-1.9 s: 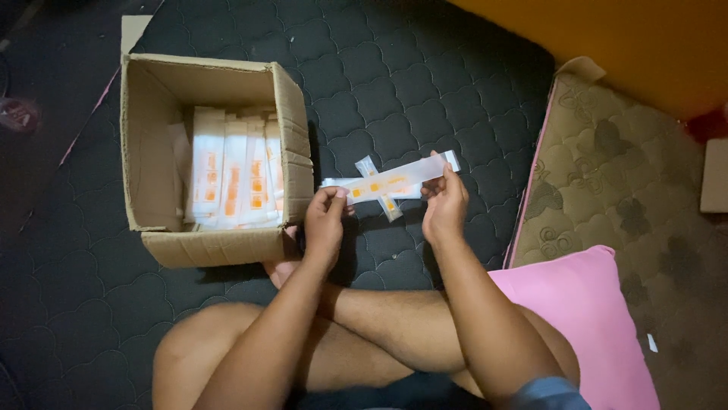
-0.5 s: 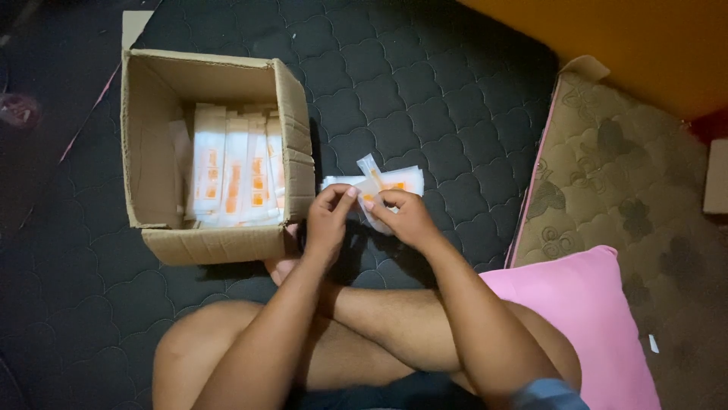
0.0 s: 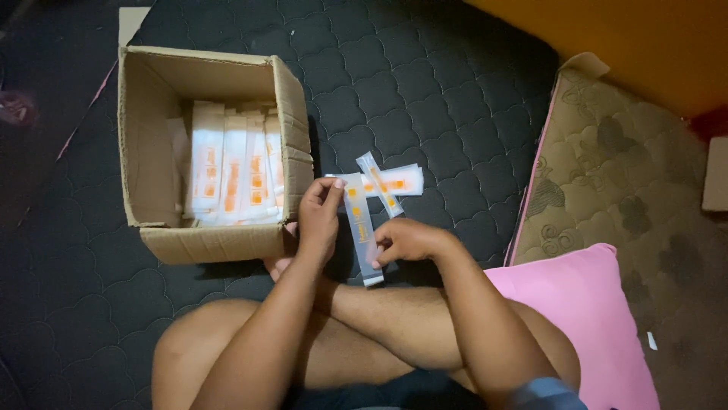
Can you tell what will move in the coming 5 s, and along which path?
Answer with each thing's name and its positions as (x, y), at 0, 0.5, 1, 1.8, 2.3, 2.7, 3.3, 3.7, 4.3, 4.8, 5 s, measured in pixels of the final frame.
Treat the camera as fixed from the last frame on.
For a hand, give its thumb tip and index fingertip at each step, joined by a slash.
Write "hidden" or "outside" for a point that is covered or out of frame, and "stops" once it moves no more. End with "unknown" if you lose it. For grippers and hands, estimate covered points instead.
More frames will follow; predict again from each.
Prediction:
clear plastic sleeve with orange print: (362, 228) (362, 228) (363, 228) (363, 229) (362, 229) (369, 204) (392, 177) (399, 174) (386, 179) stops
left hand: (340, 183)/(345, 185) (339, 183)/(344, 184) (339, 184)/(345, 185) (339, 183)/(346, 186) (338, 183)/(345, 184) (334, 183)/(346, 182) (361, 196)/(359, 194) (352, 196)/(351, 194) (341, 194)/(341, 193) stops
right hand: (376, 268)/(376, 260) (377, 267)/(376, 261) (376, 267)/(376, 261) (378, 267)/(377, 259) (376, 269)/(366, 261) (363, 234)/(354, 219) (375, 196)/(375, 183) (400, 178)/(398, 163) (447, 168)/(430, 150) stops

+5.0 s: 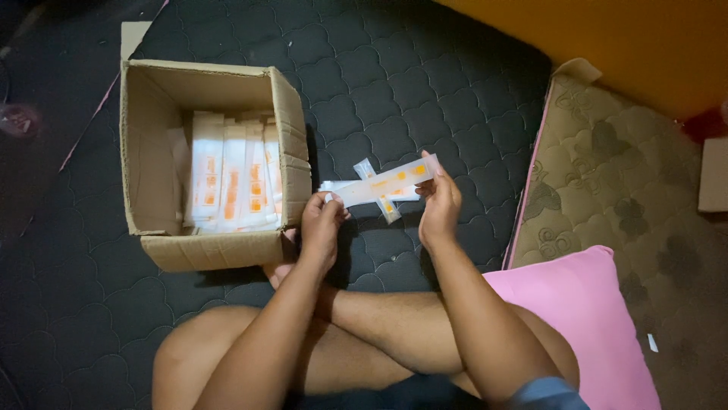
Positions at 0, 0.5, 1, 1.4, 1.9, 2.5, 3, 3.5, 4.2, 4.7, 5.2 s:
clear plastic sleeve with orange print: (383, 184) (382, 184) (382, 183) (384, 180) (385, 178) (369, 190) stops
narrow clear packet with orange print: (379, 192) (379, 192) (379, 192) (379, 192) (379, 192) (378, 192) (424, 149) (384, 186) stops
clear plastic sleeve with orange print: hidden hidden hidden hidden hidden hidden hidden hidden hidden (217, 172) (204, 151)
left hand: (338, 199)/(338, 199) (338, 200)/(337, 199) (337, 198)/(337, 197) (336, 195)/(339, 191) (338, 195)/(337, 188) (334, 203)/(331, 197) (333, 202)/(332, 196) (346, 207)/(319, 191) (207, 159)/(206, 152) (215, 191)/(215, 188) (203, 169)/(199, 164)
right hand: (442, 175)/(425, 156) (441, 174)/(425, 156) (441, 174)/(425, 157) (442, 170)/(427, 156) (440, 165)/(424, 171) (384, 220)/(398, 208) (420, 184)/(432, 177) (387, 216)/(401, 207) (273, 212)/(268, 200) (237, 204)/(236, 191) (219, 180)/(214, 163)

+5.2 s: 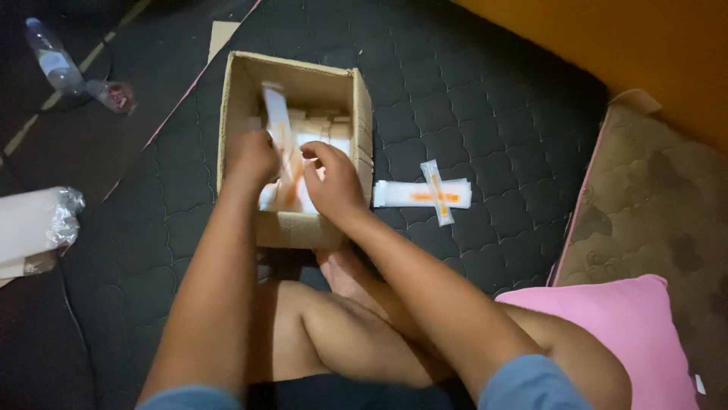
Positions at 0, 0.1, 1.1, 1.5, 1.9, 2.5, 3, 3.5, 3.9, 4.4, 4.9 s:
clear plastic sleeve with orange print: (282, 139) (281, 129) (436, 203) (424, 195) (422, 188) stops
left hand: (278, 155)/(275, 150) (288, 147)/(284, 142) (414, 211)/(420, 206) (403, 200)/(408, 198) (397, 195)/(403, 193) stops
right hand: (307, 163)/(304, 147) (319, 165)/(324, 149) (423, 214)/(418, 211) (441, 204)/(432, 199) (480, 198)/(467, 188) (484, 198)/(472, 189) stops

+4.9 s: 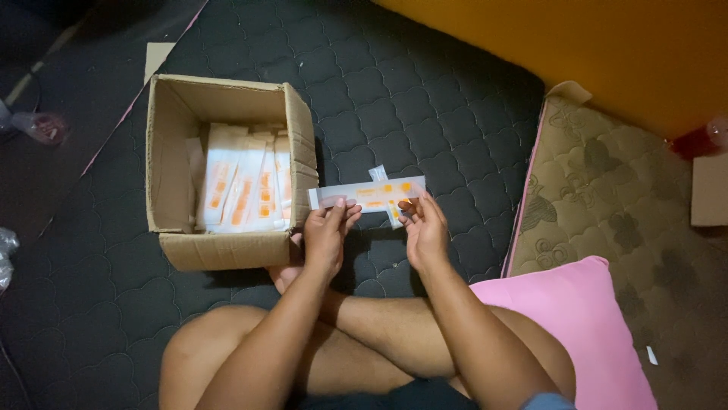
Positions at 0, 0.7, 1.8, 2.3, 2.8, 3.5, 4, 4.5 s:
clear plastic sleeve with orange print: (367, 191) (365, 199) (370, 214) (357, 213) stops
left hand: (339, 201)/(347, 199) (346, 201)/(350, 202) (357, 209)/(358, 210) (344, 200)/(346, 201) stops
right hand: (425, 197)/(415, 190) (413, 197)/(422, 179) (372, 219)/(372, 222) (372, 265)/(372, 260) stops

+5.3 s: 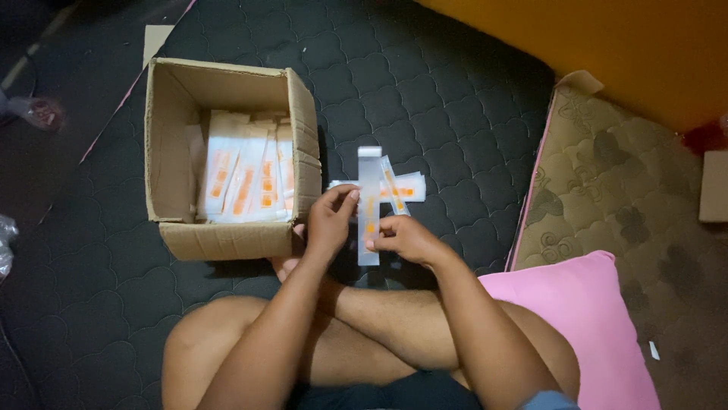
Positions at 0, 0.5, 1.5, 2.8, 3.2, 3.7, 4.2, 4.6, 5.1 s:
clear plastic sleeve with orange print: (369, 206) (404, 191) (410, 181) (409, 180) (408, 180) (407, 180) (389, 194) (385, 211) (377, 216)
left hand: (356, 194)/(359, 190) (369, 206)/(370, 202) (352, 196)/(355, 193) (350, 193)/(354, 193) (350, 193)/(354, 192) (348, 191)/(352, 190) (352, 192)/(356, 187) (366, 199)/(368, 193) (355, 193)/(358, 195)
right hand: (368, 243)/(367, 240) (391, 200)/(386, 194) (458, 175)/(445, 172) (457, 174)/(444, 172) (455, 173)/(444, 171) (454, 172)/(444, 169) (410, 185)/(423, 165) (381, 207)/(384, 205) (379, 219)/(379, 222)

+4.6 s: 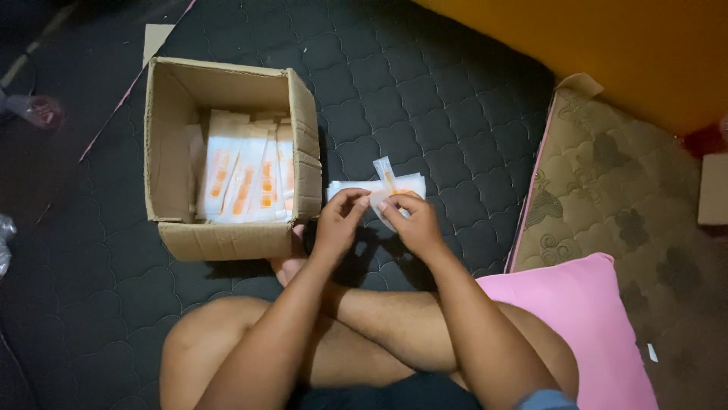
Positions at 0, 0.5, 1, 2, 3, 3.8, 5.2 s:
clear plastic sleeve with orange print: (386, 212) (377, 217) (373, 231) (373, 232) (372, 232) (377, 200) (396, 184)
left hand: (366, 200)/(369, 194) (355, 194)/(359, 195) (345, 188)/(350, 189) (345, 188)/(350, 189) (344, 187)/(350, 189) (347, 192)/(359, 193) (347, 196)/(348, 195)
right hand: (382, 208)/(385, 206) (379, 220)/(379, 223) (385, 261)/(387, 257) (384, 261)/(387, 259) (383, 264)/(385, 261) (372, 214)/(369, 207) (454, 179)/(443, 172)

